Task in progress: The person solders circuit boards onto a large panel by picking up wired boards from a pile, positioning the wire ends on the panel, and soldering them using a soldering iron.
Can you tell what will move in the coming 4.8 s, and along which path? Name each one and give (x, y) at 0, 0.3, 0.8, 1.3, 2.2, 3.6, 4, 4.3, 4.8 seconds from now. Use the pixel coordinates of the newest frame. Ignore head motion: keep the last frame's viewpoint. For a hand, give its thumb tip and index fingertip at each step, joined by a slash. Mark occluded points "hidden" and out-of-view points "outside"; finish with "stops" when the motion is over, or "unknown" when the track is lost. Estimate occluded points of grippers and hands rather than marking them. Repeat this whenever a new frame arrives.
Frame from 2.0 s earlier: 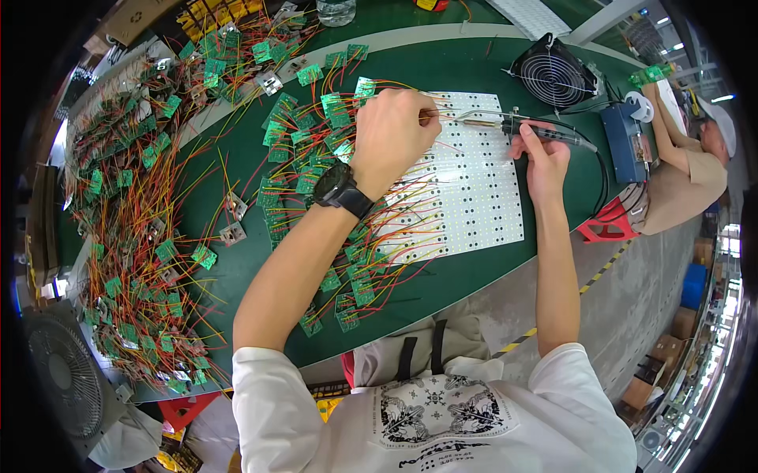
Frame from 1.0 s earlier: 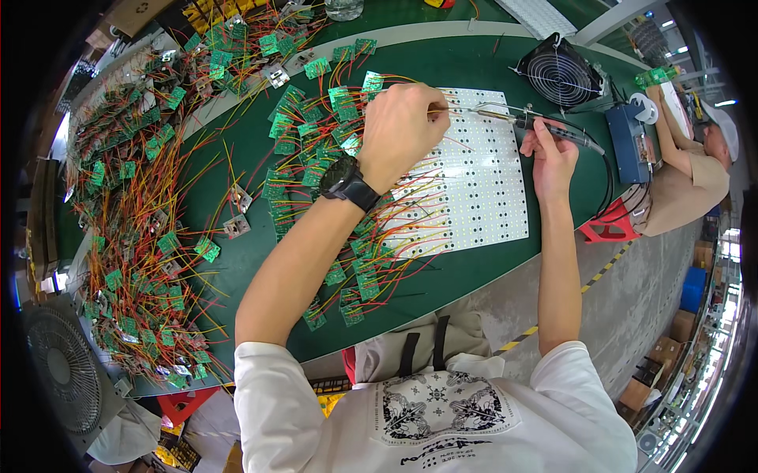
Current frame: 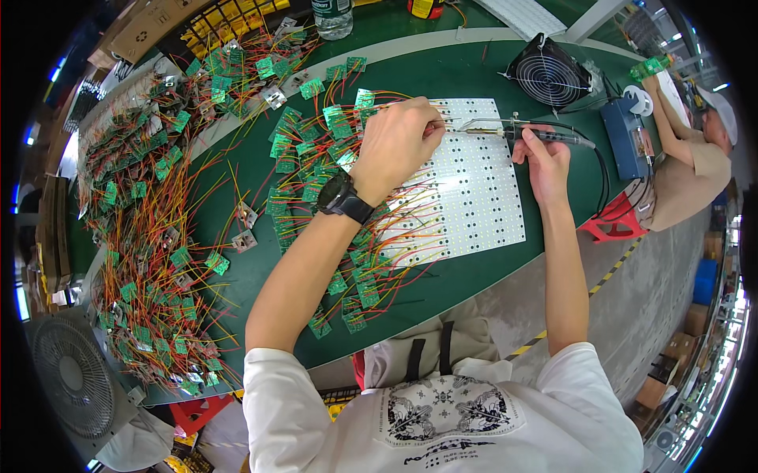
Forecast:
small circuit board with wires: (244, 241) (244, 241) (244, 241) (244, 241) (216, 242) (431, 129) hidden hidden hidden
left hand: (442, 132)/(435, 128) (440, 130)/(433, 126) (441, 130)/(433, 127) (434, 129)/(425, 123) (228, 236)/(225, 230) (452, 131)/(452, 132) (439, 135)/(434, 130) stops

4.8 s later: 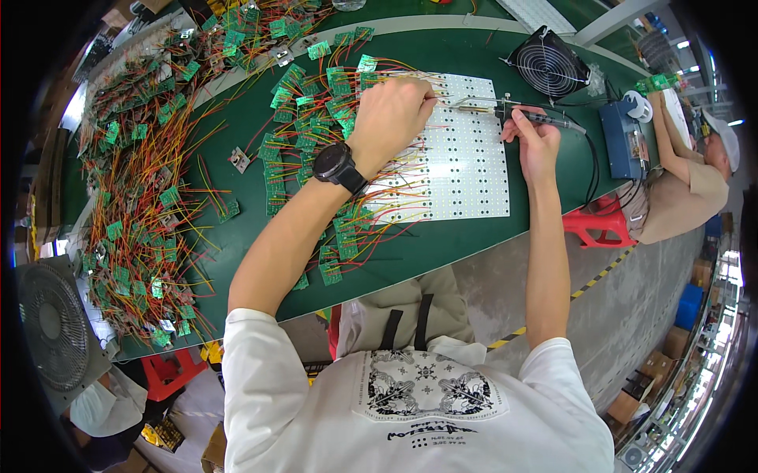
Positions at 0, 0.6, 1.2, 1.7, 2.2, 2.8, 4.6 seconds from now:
left hand: (432, 101)/(426, 98) (433, 101)/(426, 99) (434, 101)/(427, 99) (433, 101)/(427, 99) (449, 101)/(443, 104) (445, 117)/(434, 112) (436, 111)/(428, 108)

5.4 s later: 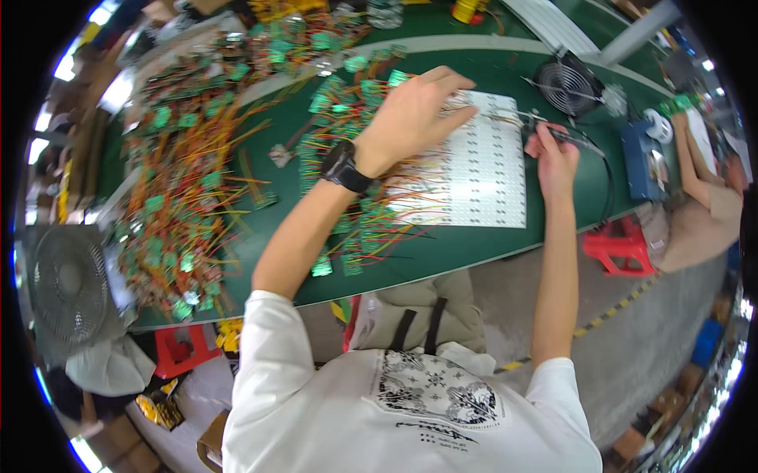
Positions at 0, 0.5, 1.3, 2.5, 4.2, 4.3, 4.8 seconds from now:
small green circuit board with wires: (267, 199) (267, 199) (275, 200) (445, 123) hidden hidden hidden
left hand: (467, 108)/(462, 91) (254, 190)/(245, 198) (267, 187)/(261, 187) (465, 126)/(466, 124) (451, 132)/(451, 129) stops

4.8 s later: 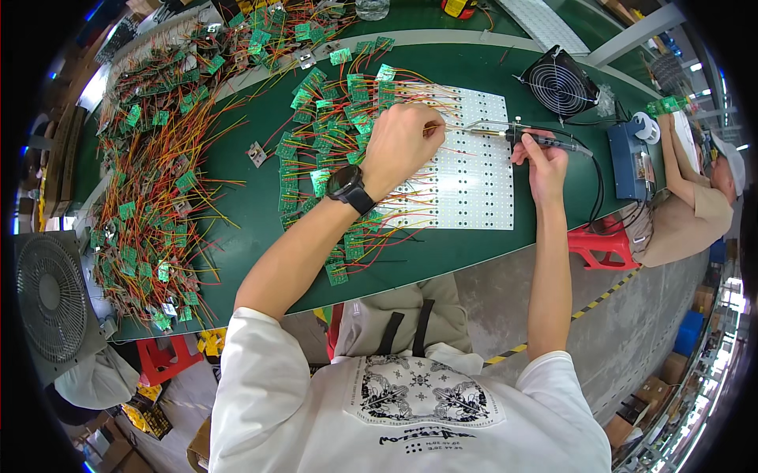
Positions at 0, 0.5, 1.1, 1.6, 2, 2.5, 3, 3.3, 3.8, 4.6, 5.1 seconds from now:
small circuit board with wires: (256, 154) (256, 154) (256, 154) (256, 154) (256, 154) (256, 154) (256, 154) (256, 154) (256, 154) (259, 155) (272, 166)
left hand: (437, 129)/(435, 126) (438, 130)/(436, 127) (462, 135)/(456, 132) (468, 139)/(454, 143) (454, 137)/(446, 137) (450, 129)/(446, 127) (450, 131)/(444, 129) (450, 130)/(444, 129) (451, 130)/(445, 128) (262, 156)/(256, 141) (256, 151)/(267, 146)

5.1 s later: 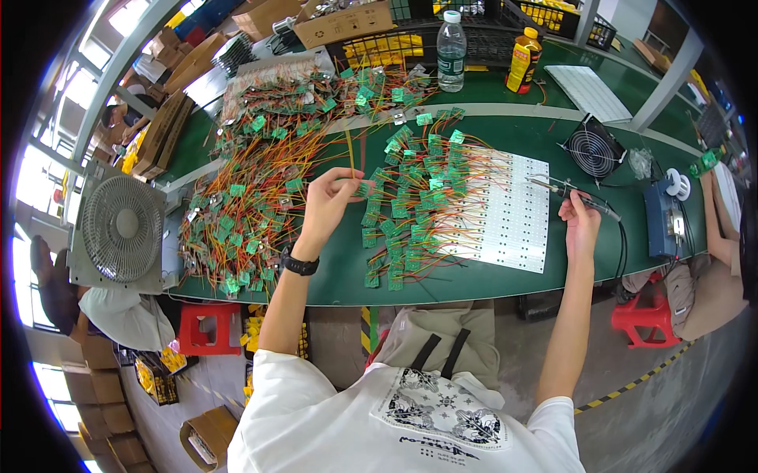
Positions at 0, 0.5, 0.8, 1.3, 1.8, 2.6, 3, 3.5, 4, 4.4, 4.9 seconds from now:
small circuit board with wires: (365, 188) (478, 177) hidden hidden hidden hidden hidden hidden hidden hidden hidden
left hand: (355, 175)/(363, 174) (493, 179)/(495, 174) (499, 193)/(498, 191) (494, 195)/(494, 193) (492, 192)/(492, 189) (493, 191)/(492, 190) (495, 191)/(493, 189) (508, 195)/(492, 204) (498, 202)/(480, 210) (505, 198)/(499, 197) (497, 194)/(495, 193)
right hand: (574, 192)/(571, 190) (568, 196)/(566, 192) (566, 197)/(565, 193) (563, 202)/(563, 197) (561, 203)/(561, 198) (561, 203)/(561, 196) (571, 200)/(570, 195) (571, 199)/(569, 196) unknown

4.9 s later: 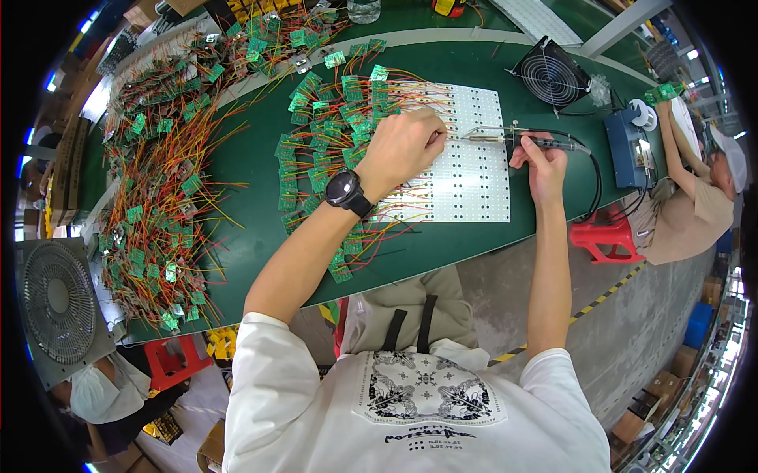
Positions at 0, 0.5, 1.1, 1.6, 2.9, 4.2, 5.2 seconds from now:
small green circuit board with wires: hidden hidden hidden hidden hidden (279, 198) (187, 170)
left hand: (442, 137)/(438, 135) (440, 138)/(436, 135) (441, 136)/(437, 134) (440, 137)/(436, 135) (192, 192)/(197, 175) (262, 186)/(272, 172) (195, 160)/(190, 157)
right hand: (524, 141)/(521, 133) (522, 140)/(519, 132) (521, 141)/(518, 132) (523, 141)/(521, 132) (531, 126)/(528, 124) stops

